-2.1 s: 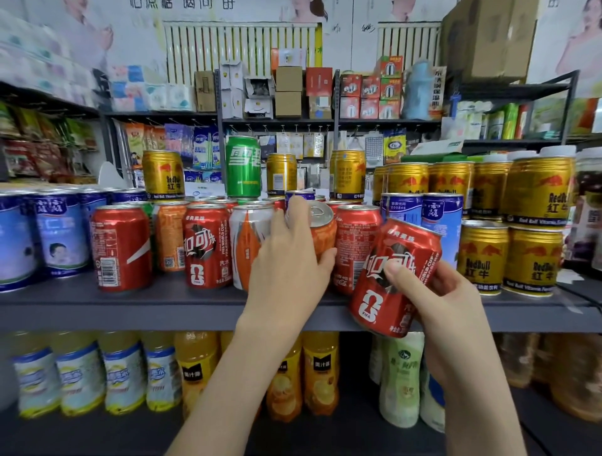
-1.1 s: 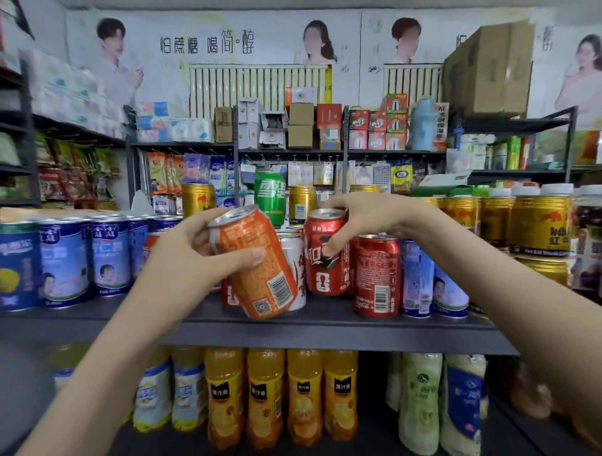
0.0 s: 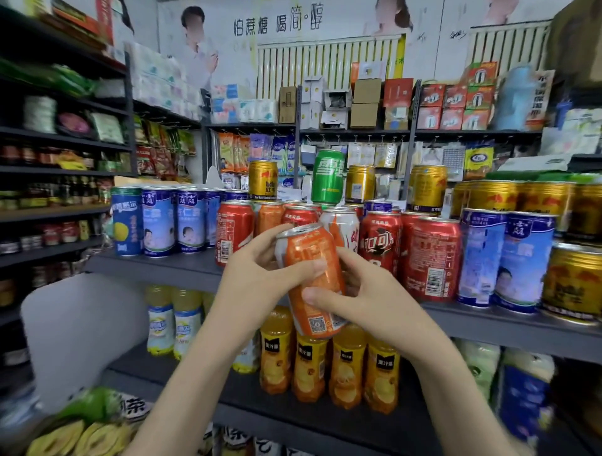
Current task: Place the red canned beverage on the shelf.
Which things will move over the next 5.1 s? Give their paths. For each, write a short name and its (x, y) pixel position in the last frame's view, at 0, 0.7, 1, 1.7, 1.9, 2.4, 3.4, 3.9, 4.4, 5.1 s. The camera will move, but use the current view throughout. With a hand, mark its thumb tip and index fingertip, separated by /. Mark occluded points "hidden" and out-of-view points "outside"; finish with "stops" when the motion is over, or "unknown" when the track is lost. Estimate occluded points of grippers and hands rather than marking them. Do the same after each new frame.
orange soda can: (313, 280) (282, 249) (268, 232) (252, 199) (249, 211) (256, 237) stops
red Coca-Cola can: (234, 232) (234, 232) (234, 232) (231, 235) (215, 233) (203, 232) (215, 337) (243, 333) (297, 299) (379, 262)
left hand: (323, 272)/(302, 224) (234, 226)/(247, 210) (218, 226)/(222, 200) (241, 231)/(226, 207) (224, 225)/(211, 205) (206, 225)/(208, 211) (201, 334)/(218, 313) (217, 318)/(247, 292) (276, 242)/(280, 208) (335, 250)/(334, 214)
right hand: (300, 293)/(306, 248) (267, 261)/(286, 234) (254, 236)/(298, 184) (241, 206)/(261, 165) (241, 219)/(256, 178) (243, 232)/(264, 207) (188, 351)/(213, 322) (212, 354)/(246, 310) (253, 316)/(292, 268) (343, 268)/(381, 236)

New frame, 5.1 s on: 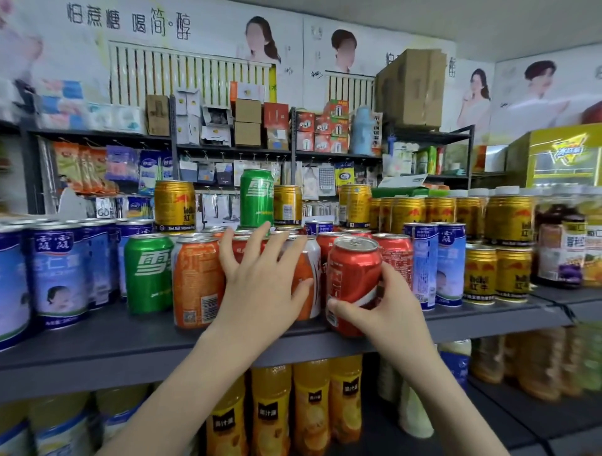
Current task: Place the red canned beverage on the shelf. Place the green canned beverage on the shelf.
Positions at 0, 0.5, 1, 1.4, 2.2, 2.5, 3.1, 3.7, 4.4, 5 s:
slim blue almond drink can: (319, 228) (319, 228) (319, 228) (319, 228) (323, 215) (330, 163) (138, 228) (86, 280) (114, 265) (114, 265)
green Sprite can: (150, 274) (150, 274) (150, 274) (150, 274) (150, 274) (150, 274) (150, 274) (150, 274) (138, 274) (129, 257)
left hand: (307, 283)/(298, 242) (301, 283)/(295, 239) (303, 279)/(296, 241) (299, 235)/(293, 203) (306, 238)/(306, 217) (281, 210)/(284, 195) outside/(3, 218) (57, 287)/(53, 228) (101, 262)/(88, 219) (104, 240)/(105, 224)
right hand: (326, 302)/(354, 260) (325, 293)/(372, 248) (326, 293)/(372, 249) (340, 201)/(343, 181) (315, 192)/(330, 191) (328, 121)/(337, 136) (123, 165)/(134, 172) (51, 233)/(84, 216) (125, 266)/(138, 239) (109, 252)/(119, 205)

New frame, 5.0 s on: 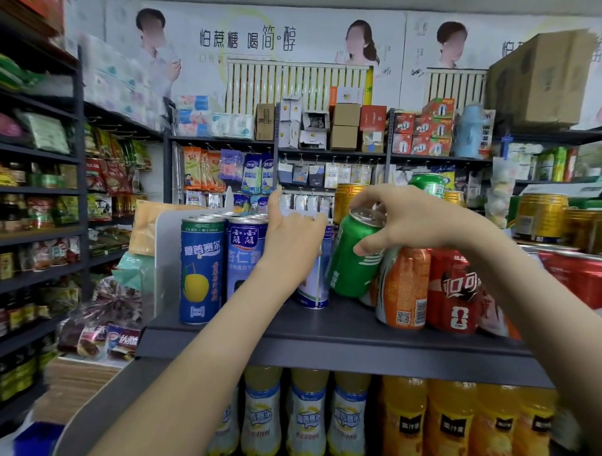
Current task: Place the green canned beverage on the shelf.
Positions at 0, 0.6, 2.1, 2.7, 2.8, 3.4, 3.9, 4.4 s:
orange soda can: (403, 284) (403, 284) (403, 284) (403, 284) (403, 284) (403, 284) (407, 284) (364, 281)
green Sprite can: (357, 254) (354, 289) outside outside outside (593, 202) (585, 226) (559, 231)
left hand: (314, 236)/(314, 221) (375, 322)/(350, 264) outside (478, 244)/(481, 233) (473, 240)/(473, 230) (450, 249)/(424, 220) (433, 278)/(393, 257) (385, 273)/(348, 250)
right hand: (351, 248)/(346, 206) (350, 276)/(357, 215) outside outside outside/(589, 162) outside/(568, 176) outside/(554, 196) (577, 211)/(538, 199)

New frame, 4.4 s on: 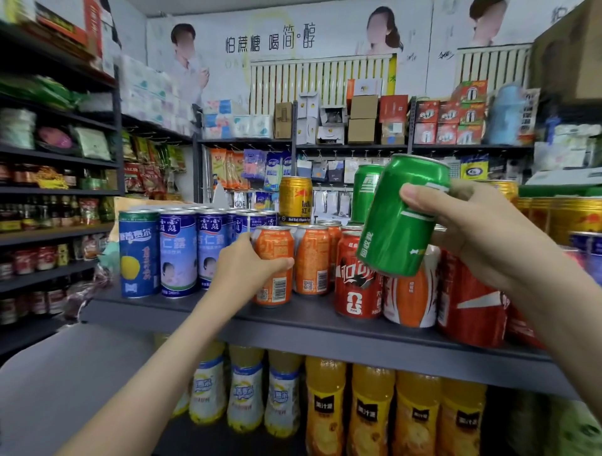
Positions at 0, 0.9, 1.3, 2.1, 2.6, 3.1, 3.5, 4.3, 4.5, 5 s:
green Sprite can: (404, 215) (534, 194) (547, 209) (528, 188) (462, 208) (416, 250) (412, 276) stops
white and orange Jianlibao can: (411, 291) (411, 291) (411, 291) (418, 230) (333, 212) (313, 265) (315, 269) (308, 268) stops
left hand: (292, 259)/(267, 238) (422, 269)/(396, 236) (444, 254)/(383, 247) (436, 202)/(416, 203) (348, 170)/(328, 174) (336, 236)/(314, 213) (342, 243)/(319, 226) (373, 249)/(357, 217) (449, 264)/(430, 233) outside
right hand: (404, 194)/(393, 184) (553, 165)/(522, 165) (565, 181)/(539, 176) (549, 160)/(513, 166) (461, 190)/(446, 178) (406, 244)/(399, 215) (401, 271)/(411, 252) (399, 254)/(403, 213) (477, 237)/(480, 205) outside

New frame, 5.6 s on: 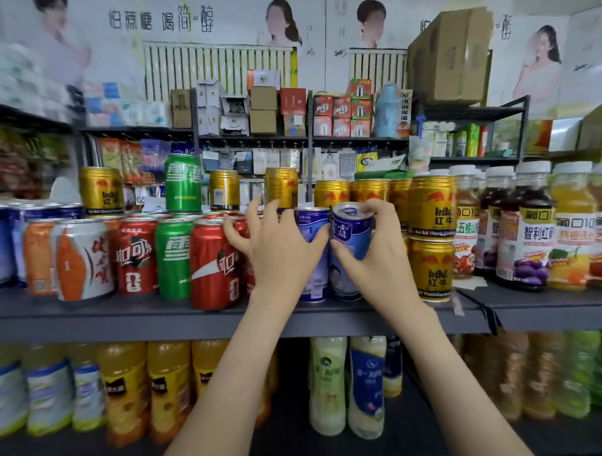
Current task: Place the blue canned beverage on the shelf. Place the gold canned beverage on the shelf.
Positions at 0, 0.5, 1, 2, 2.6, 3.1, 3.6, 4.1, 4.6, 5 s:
slim blue almond drink can: (313, 254) (327, 251) (307, 252) outside outside outside outside outside stops
slim blue almond drink can: (350, 251) (364, 250) (381, 244) outside outside outside stops
left hand: (324, 221)/(291, 216) (350, 226)/(313, 208) (331, 227)/(299, 201) outside outside outside outside outside (178, 163)/(166, 125) (204, 179)/(168, 145)
right hand: (334, 239)/(356, 206) (355, 237)/(374, 206) (369, 232)/(394, 191) outside outside outside outside outside (182, 155)/(188, 118) (217, 149)/(226, 123)

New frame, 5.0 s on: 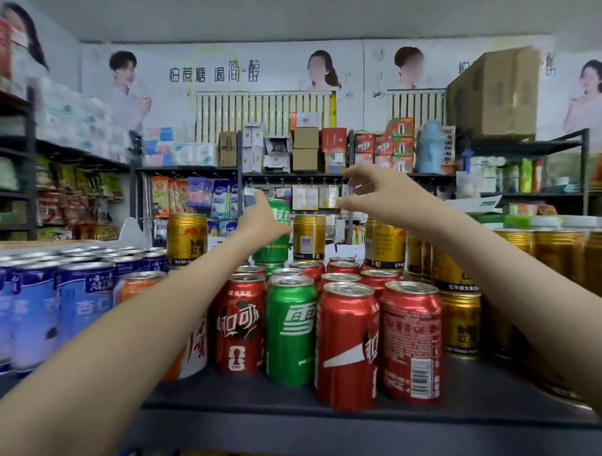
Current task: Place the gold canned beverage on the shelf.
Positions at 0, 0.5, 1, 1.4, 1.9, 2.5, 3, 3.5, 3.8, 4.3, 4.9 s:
gold Red Bull can: (386, 244) (386, 244) (386, 244) (386, 244) (384, 241) (384, 220) (488, 279) (484, 346) (492, 347) (501, 353) hidden
left hand: (295, 226)/(256, 189) (286, 224)/(252, 194) (294, 224)/(253, 189) (293, 227)/(250, 182) (304, 222)/(286, 190) (377, 237)/(365, 242) (440, 306)/(415, 274) (438, 325)/(408, 294) (449, 326)/(409, 292) (250, 244)/(256, 225) (197, 225)/(189, 196)
right hand: (335, 197)/(339, 167) (324, 199)/(326, 174) (320, 204)/(321, 182) (337, 197)/(342, 175) (355, 224)/(394, 188) (361, 216)/(389, 200) (456, 268)/(492, 229) (450, 330)/(473, 287) (455, 328)/(470, 276) (344, 228)/(353, 174) (302, 215)/(319, 196)

